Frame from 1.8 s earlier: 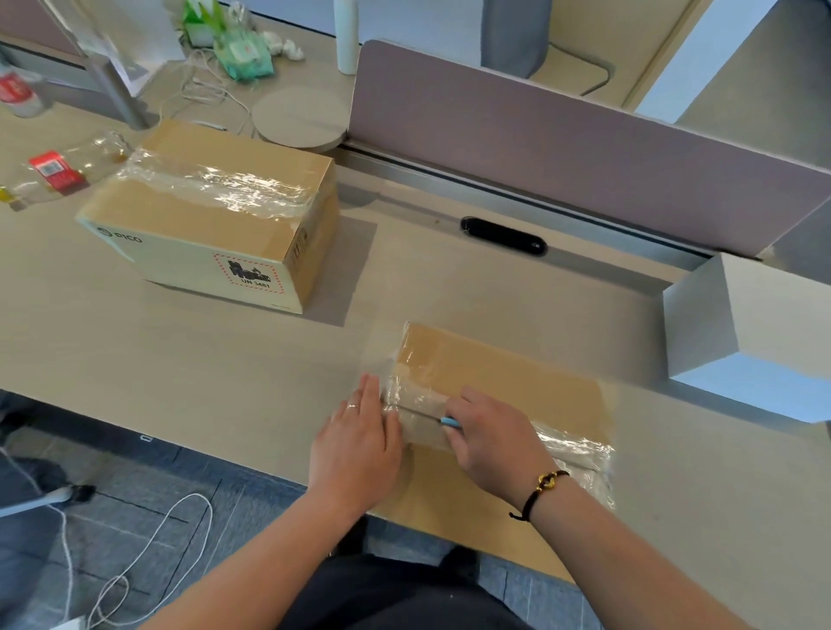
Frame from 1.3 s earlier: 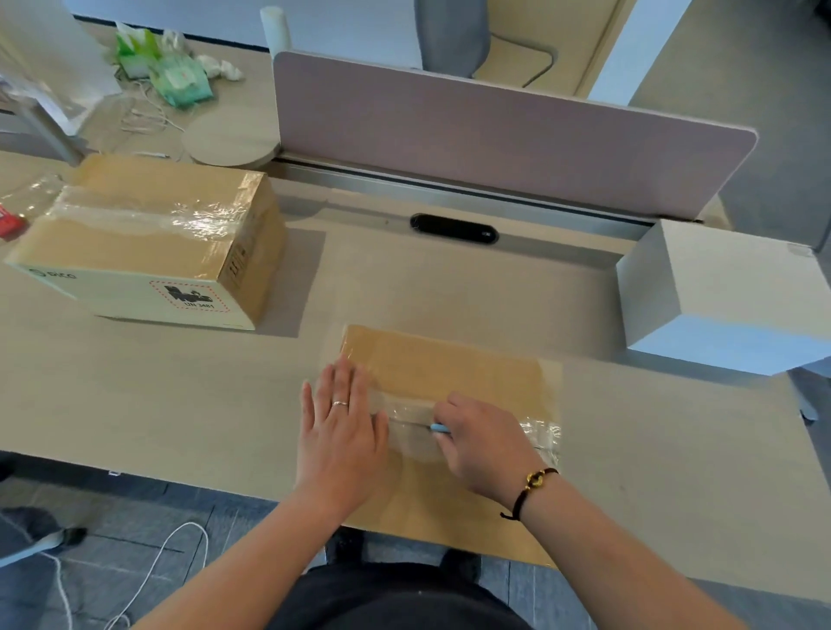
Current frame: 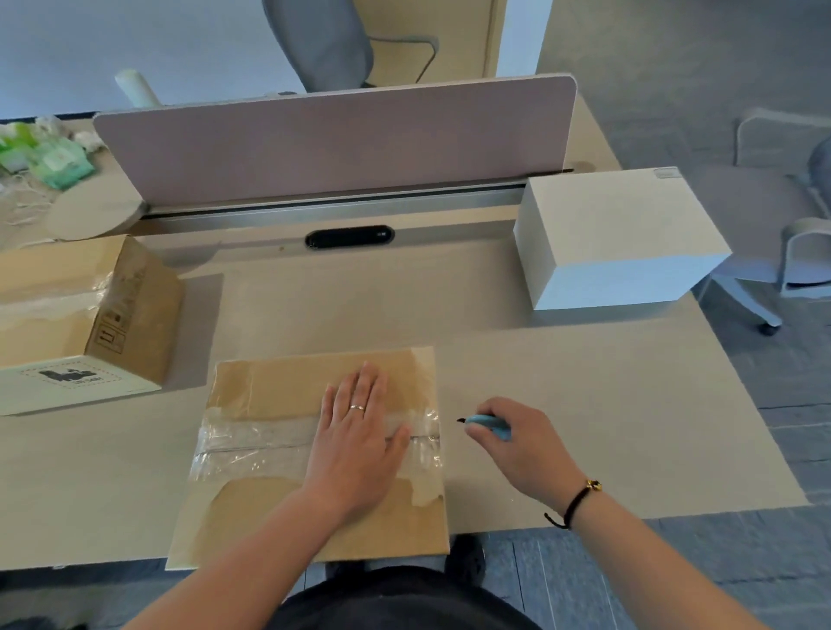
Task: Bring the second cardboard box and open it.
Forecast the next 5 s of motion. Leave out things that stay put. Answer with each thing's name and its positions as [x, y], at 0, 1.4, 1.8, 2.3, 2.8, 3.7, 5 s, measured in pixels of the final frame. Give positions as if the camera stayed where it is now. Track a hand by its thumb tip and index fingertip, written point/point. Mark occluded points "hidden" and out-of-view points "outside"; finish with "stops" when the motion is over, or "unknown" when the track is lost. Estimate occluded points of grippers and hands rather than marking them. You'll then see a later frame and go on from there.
brown cardboard box: [316, 455] [339, 450] [342, 451] [345, 459] [342, 458] [341, 456] [282, 476]
small light blue box cutter: [488, 423] [459, 446] [476, 446] [474, 477] [471, 485] [467, 415] [161, 425]
left hand: [401, 421]/[377, 368] [434, 369]/[431, 337] [442, 381]/[419, 339] [454, 490]/[421, 399] [450, 497]/[421, 402] [448, 496]/[421, 403] [172, 505]/[178, 503]
right hand: [468, 424]/[475, 428] [455, 430]/[445, 441] [465, 444]/[458, 442] [459, 496]/[459, 468] [457, 492]/[453, 484] [453, 418]/[453, 412] [152, 449]/[164, 444]

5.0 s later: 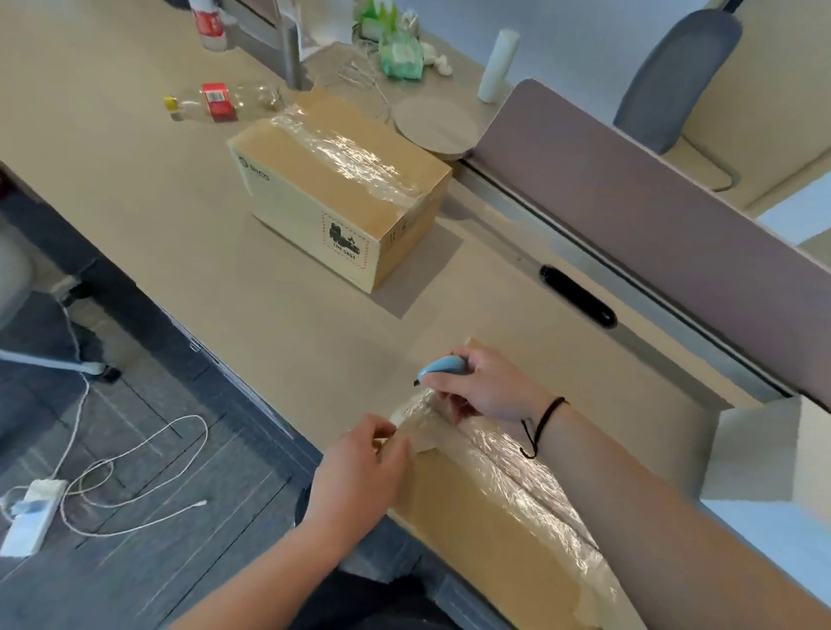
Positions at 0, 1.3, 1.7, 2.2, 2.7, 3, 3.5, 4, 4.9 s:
brown cardboard box: [513, 500] [498, 473] [501, 468] [505, 470] [505, 469] [505, 466] [509, 464] [513, 472] [531, 496]
small light blue box cutter: [443, 369] [387, 375] [397, 359] [410, 352] [409, 354] [411, 346] [420, 338] [478, 327] outside
left hand: [404, 435]/[399, 432] [398, 434]/[398, 438] [399, 428]/[399, 433] [416, 416]/[416, 413] [418, 413]/[415, 413] [420, 414]/[416, 416] [420, 413]/[418, 413] [429, 396]/[419, 387] [630, 563]/[644, 510]
right hand: [424, 382]/[432, 384] [395, 404]/[402, 394] [394, 391]/[401, 377] [396, 381]/[411, 372] [398, 388]/[409, 376] [408, 380]/[415, 368] [424, 365]/[424, 360] [449, 324]/[470, 339] outside

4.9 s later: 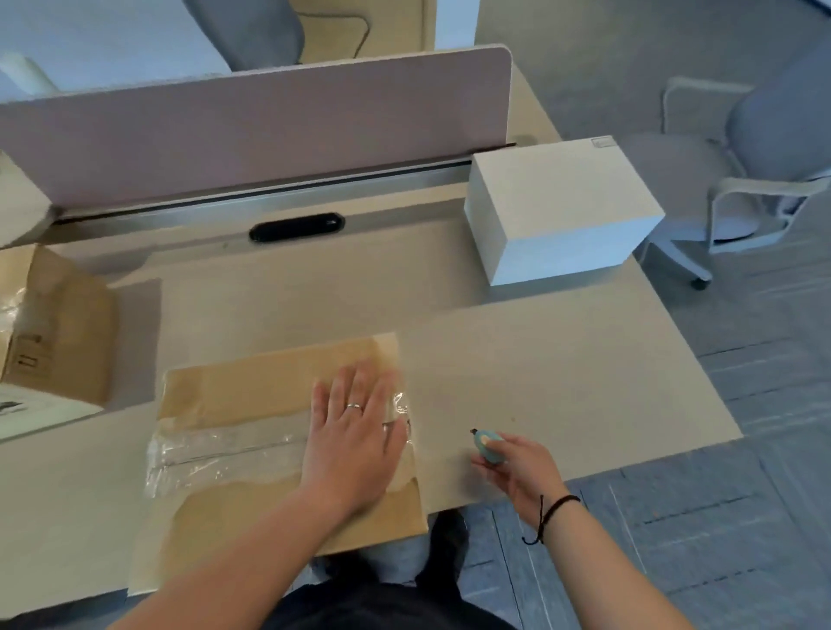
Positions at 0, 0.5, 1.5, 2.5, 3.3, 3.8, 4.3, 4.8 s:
brown cardboard box: [282, 455] [295, 448] [283, 457] [250, 497] [274, 540] [277, 533] [279, 515] [253, 498]
small light blue box cutter: [490, 446] [479, 474] [474, 496] stops
left hand: [400, 414]/[389, 365] [400, 407]/[388, 359] [312, 441]/[281, 378] [102, 495]/[95, 471] outside/[150, 627] outside/[132, 589] [173, 473]/[161, 457] [137, 409]/[115, 375]
right hand: [484, 447]/[482, 442] [471, 464]/[482, 475] [408, 405]/[416, 402] [368, 404]/[386, 451] [414, 604]/[408, 548] [419, 575]/[417, 545] [375, 423]/[394, 422] [377, 335]/[375, 347]

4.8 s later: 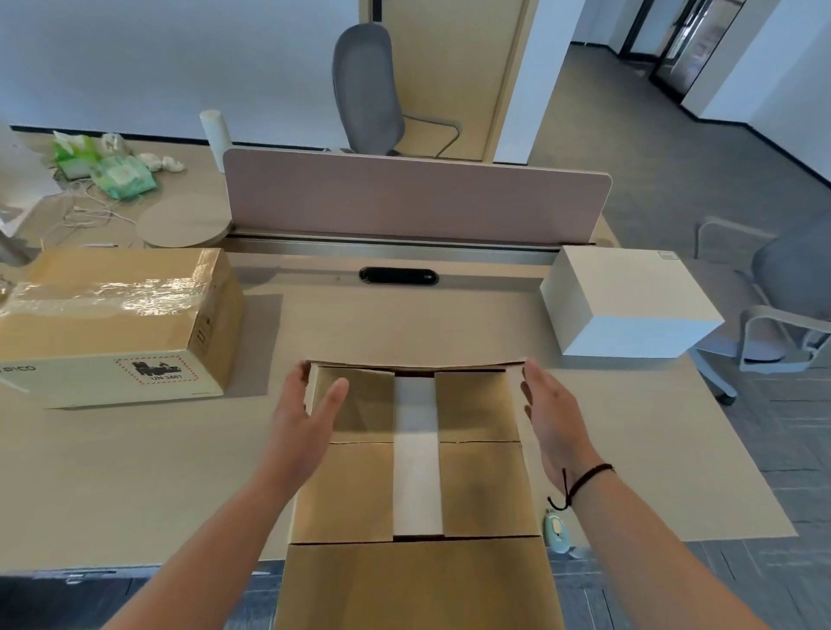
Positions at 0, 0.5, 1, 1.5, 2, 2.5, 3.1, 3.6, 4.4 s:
brown cardboard box: [417, 474] [419, 449] [419, 444] [416, 450] [416, 453] [415, 453] [413, 458] [406, 454] [406, 454]
left hand: [342, 382]/[315, 355] [368, 372]/[335, 342] [388, 409]/[369, 360] [402, 447]/[407, 401] [393, 454]/[393, 409] [316, 432]/[309, 383] [306, 442]/[297, 407] [338, 431]/[336, 412] [359, 417]/[331, 436]
right hand: [528, 362]/[513, 374] [487, 363]/[489, 347] [465, 390]/[480, 359] [426, 456]/[430, 433] [441, 428]/[455, 411] [529, 420]/[542, 384] [516, 438]/[524, 422] [507, 439]/[507, 418] [481, 438]/[507, 454]

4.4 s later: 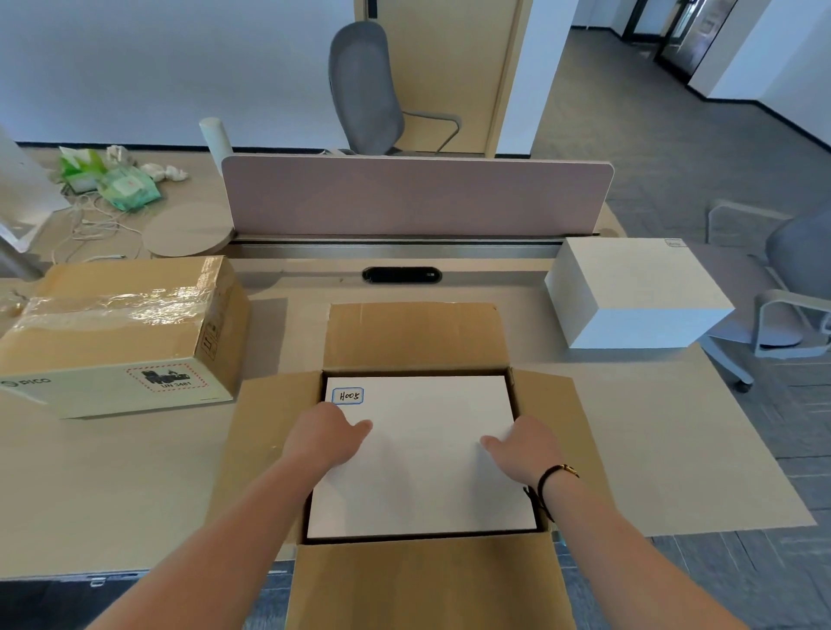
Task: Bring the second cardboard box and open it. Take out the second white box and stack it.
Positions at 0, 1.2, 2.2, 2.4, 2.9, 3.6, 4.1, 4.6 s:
white box with blue-bordered label: [419, 455] [400, 457] [419, 387] [463, 367] [644, 310] [692, 261] [678, 235] [680, 236]
left hand: [363, 419]/[336, 439] [363, 436]/[292, 398] [378, 340]/[314, 335] [424, 318]/[362, 316] [616, 270]/[560, 269] [667, 228]/[630, 228] [661, 202]/[628, 198] [661, 202]/[632, 211]
right hand: [486, 436]/[512, 452] [439, 452]/[492, 435] [481, 361]/[542, 359] [525, 340]/[582, 341] [693, 280]/[738, 273] [742, 237]/[772, 232] [724, 211]/[740, 212] [726, 211]/[743, 213]

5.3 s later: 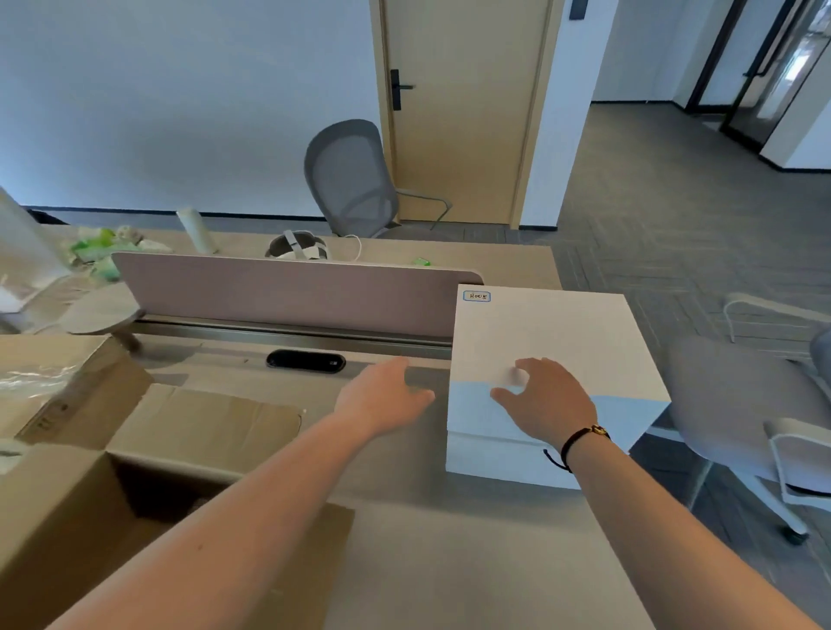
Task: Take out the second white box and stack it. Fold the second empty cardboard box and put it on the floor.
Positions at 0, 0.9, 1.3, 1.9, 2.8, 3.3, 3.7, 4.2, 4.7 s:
brown cardboard box: [149, 520] [149, 520] [134, 571] [74, 580] [108, 579] [97, 595] [101, 578] [125, 560] [141, 552]
left hand: [431, 388]/[409, 355] [99, 508]/[109, 468] [38, 540]/[18, 475] outside [1, 576]/[48, 514] outside outside outside/[9, 548] [65, 504]/[77, 489]
right hand: [496, 385]/[515, 364] [183, 560]/[243, 498] [204, 593]/[312, 556] [225, 530]/[264, 522] [147, 599]/[188, 540] outside outside outside/[251, 626] [216, 565]/[270, 546]

